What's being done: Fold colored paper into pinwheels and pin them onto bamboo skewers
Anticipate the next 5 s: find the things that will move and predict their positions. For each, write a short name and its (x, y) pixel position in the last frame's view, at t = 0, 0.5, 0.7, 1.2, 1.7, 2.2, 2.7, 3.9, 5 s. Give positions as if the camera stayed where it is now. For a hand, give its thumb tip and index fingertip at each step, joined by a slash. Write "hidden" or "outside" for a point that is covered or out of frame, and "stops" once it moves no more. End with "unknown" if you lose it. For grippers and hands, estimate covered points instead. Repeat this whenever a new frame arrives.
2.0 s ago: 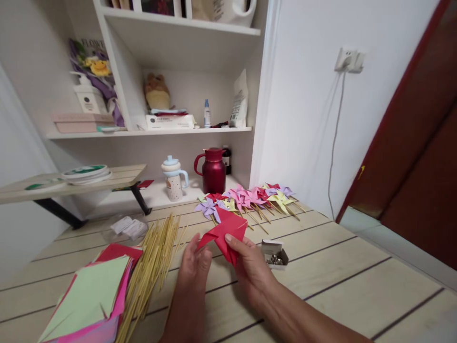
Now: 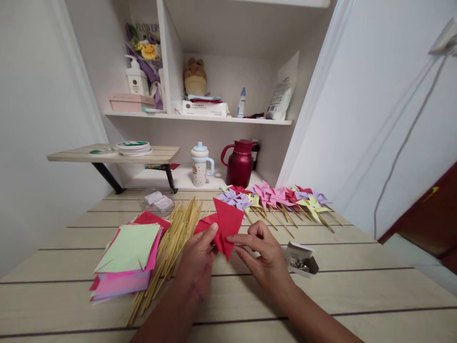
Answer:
left hand: (220, 224)/(225, 231) (231, 231)/(232, 235) (230, 229)/(232, 235) (230, 227)/(233, 231) (218, 225)/(219, 224) (218, 225)/(221, 224) (230, 228)/(234, 236) (231, 229)/(232, 235) (233, 231)/(232, 236)
right hand: (238, 244)/(228, 238) (240, 236)/(239, 240) (245, 233)/(240, 239) (241, 232)/(243, 241) (243, 238)/(233, 231) (243, 241)/(228, 236) (237, 240)/(236, 242) (239, 235)/(236, 240) (240, 232)/(241, 227)

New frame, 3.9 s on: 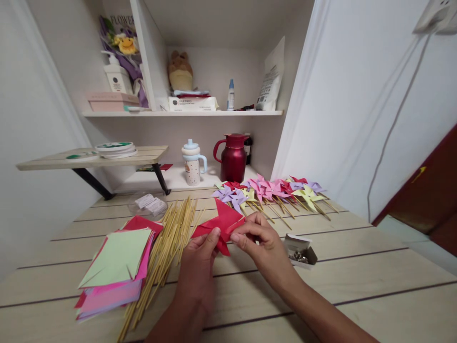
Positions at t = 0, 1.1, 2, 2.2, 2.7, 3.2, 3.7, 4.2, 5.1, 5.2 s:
red paper pinwheel: (222, 225) (223, 226) (238, 239) (240, 240) (246, 219) (240, 226) (234, 230) stops
left hand: (224, 228)/(225, 234) (226, 229)/(226, 235) (232, 238)/(233, 241) (231, 238)/(233, 240) (210, 221)/(197, 211) (234, 232)/(238, 228) (233, 232)/(236, 227) (230, 231)/(230, 232) stops
right hand: (233, 234)/(230, 238) (234, 230)/(235, 224) (236, 239)/(236, 232) (237, 240)/(238, 235) (247, 217)/(245, 216) (242, 224)/(238, 221) (236, 228)/(235, 226) (242, 222)/(238, 222) (238, 225)/(233, 232) (235, 227)/(234, 233)

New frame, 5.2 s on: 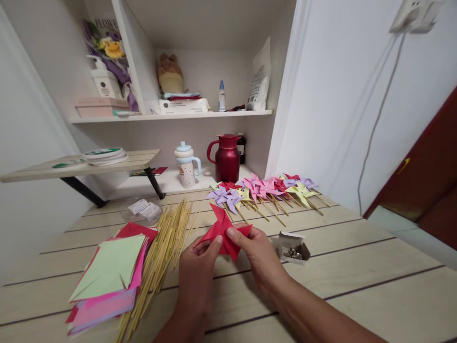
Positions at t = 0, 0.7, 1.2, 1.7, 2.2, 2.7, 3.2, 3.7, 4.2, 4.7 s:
red paper pinwheel: (225, 232) (228, 234) (214, 230) (199, 229) (207, 232) (214, 227) (219, 228) (218, 229) (218, 229) (220, 232)
left hand: (224, 237)/(222, 232) (228, 236)/(228, 236) (213, 229)/(216, 228) (198, 224)/(200, 222) (204, 227)/(209, 230) (216, 231)/(220, 231) (221, 231)/(221, 232) (219, 234)/(221, 234) (220, 232)/(220, 239) (221, 235)/(220, 239)
right hand: (228, 229)/(228, 235) (228, 232)/(234, 236) (240, 220)/(236, 210) (232, 237)/(216, 235) (226, 245)/(217, 240) (223, 241)/(223, 246) (225, 235)/(233, 247) (225, 237)/(232, 249) (223, 239)/(230, 245) (229, 235)/(226, 226)

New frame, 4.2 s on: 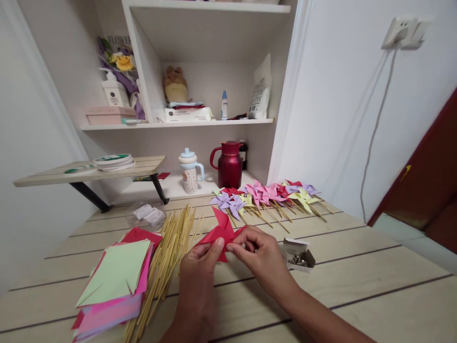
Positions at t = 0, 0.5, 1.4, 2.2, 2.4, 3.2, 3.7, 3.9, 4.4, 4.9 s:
red paper pinwheel: (224, 234) (225, 237) (235, 232) (232, 239) (231, 241) (230, 241) stops
left hand: (226, 237)/(225, 244) (227, 240)/(225, 244) (212, 228)/(202, 221) (229, 243)/(224, 242) (231, 244)/(228, 242) (228, 243)/(226, 246) (231, 245)/(229, 252) (231, 245)/(227, 251) stops
right hand: (228, 244)/(235, 251) (235, 240)/(232, 232) (238, 233)/(240, 237) (233, 242)/(243, 251) (232, 244)/(238, 250) (231, 245)/(239, 253) (230, 245)/(236, 251) (231, 246)/(236, 250) (230, 242)/(239, 250) (232, 239)/(239, 250)

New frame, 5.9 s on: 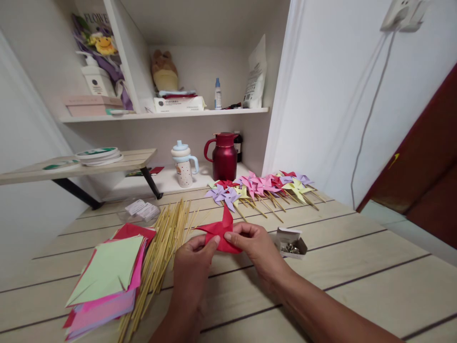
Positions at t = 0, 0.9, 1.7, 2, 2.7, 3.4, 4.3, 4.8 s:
left hand: (220, 236)/(219, 241) (221, 234)/(219, 242) (228, 237)/(224, 233) (226, 235)/(222, 233) (221, 234)/(220, 236) (225, 234)/(223, 233) (217, 231)/(218, 230) (218, 230)/(216, 227)
right hand: (223, 235)/(231, 241) (224, 235)/(233, 241) (226, 233)/(237, 240) (227, 232)/(237, 237) (225, 234)/(235, 241) (226, 232)/(238, 239) (241, 213)/(232, 214) (253, 211)/(248, 204)

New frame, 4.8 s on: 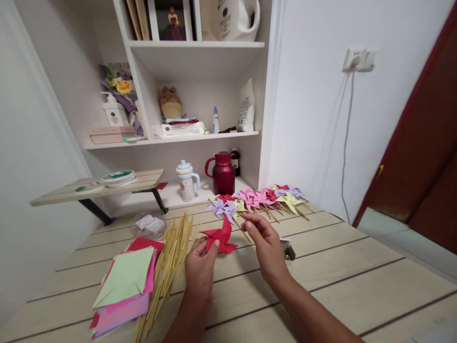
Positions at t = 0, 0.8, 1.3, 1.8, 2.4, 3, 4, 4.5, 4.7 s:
small metal thumbtack: hidden hidden hidden hidden (245, 296) (252, 308) (253, 311) (253, 312) (243, 282)
right hand: (247, 222)/(243, 216) (287, 242)/(283, 245) (285, 248)/(284, 257) (282, 244)/(279, 251) (250, 304)/(250, 299) (262, 278)/(262, 282) (258, 313)/(254, 313) (257, 311)/(254, 318) (246, 283)/(245, 284)

